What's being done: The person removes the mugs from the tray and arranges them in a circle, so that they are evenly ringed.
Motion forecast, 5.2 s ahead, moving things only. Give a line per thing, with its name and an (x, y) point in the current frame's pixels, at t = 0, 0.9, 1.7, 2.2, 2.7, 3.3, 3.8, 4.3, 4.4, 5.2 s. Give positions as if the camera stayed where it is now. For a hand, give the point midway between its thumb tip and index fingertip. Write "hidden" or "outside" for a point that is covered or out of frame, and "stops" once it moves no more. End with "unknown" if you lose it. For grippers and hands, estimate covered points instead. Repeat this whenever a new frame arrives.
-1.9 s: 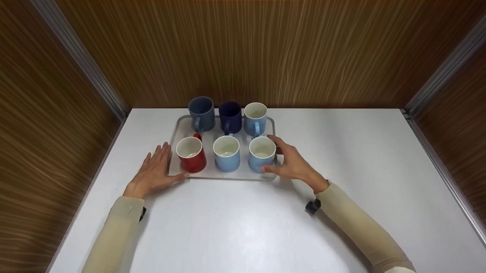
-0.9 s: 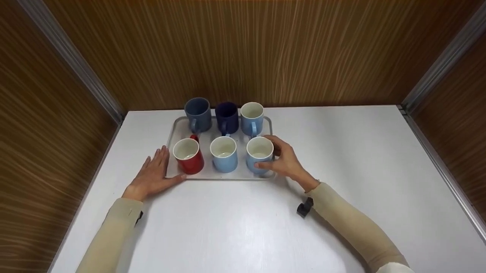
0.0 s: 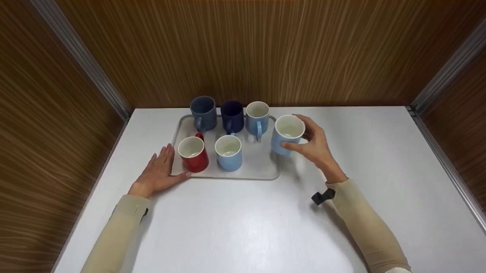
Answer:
light blue mug: (288, 134) (317, 125) (333, 125) (338, 126) stops
right hand: (290, 129) (321, 118) (338, 118) (343, 119) (343, 120) (343, 122) (346, 120) (326, 116) (317, 118) (259, 134)

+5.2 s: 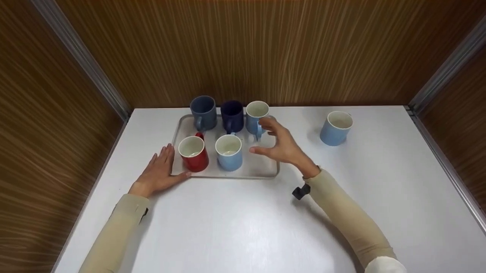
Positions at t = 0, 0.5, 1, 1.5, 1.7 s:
right hand: (259, 133) (242, 142) (235, 146) stops

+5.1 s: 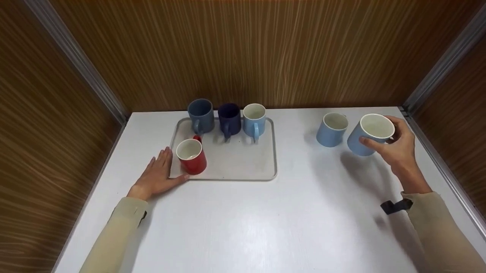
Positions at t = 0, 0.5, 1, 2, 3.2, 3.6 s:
light blue mug: (371, 134) (360, 140) (356, 144) stops
right hand: (375, 126) (365, 132) (362, 136) (359, 136) (284, 119) (243, 130)

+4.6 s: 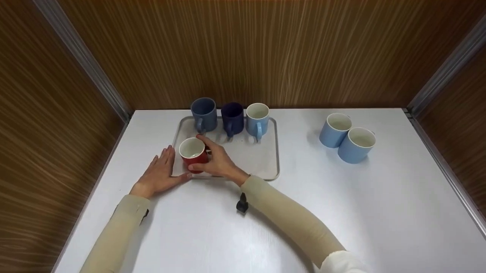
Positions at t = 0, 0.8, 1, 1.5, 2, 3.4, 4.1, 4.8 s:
red mug: (194, 155) (198, 156) (209, 156) (240, 156) (259, 155) (321, 156) (345, 167) (352, 167)
right hand: (198, 149) (200, 148) (211, 148) (242, 150) (262, 148) (325, 150) (351, 160) (359, 160)

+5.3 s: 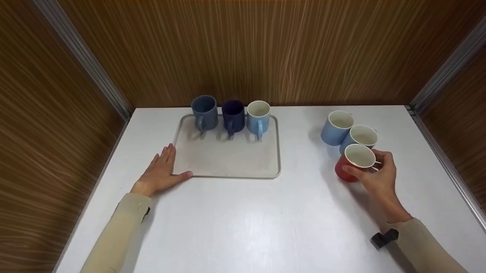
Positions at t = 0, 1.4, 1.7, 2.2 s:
right hand: (362, 156) (356, 128) (333, 118) (303, 107)

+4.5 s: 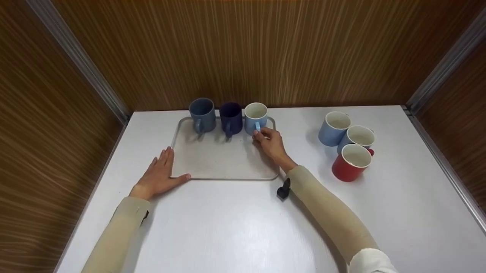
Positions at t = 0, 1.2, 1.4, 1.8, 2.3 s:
light blue mug: (255, 119) (279, 120) (284, 123) (292, 127) (300, 131)
right hand: (258, 131) (288, 134) (294, 136) (304, 141) (310, 145)

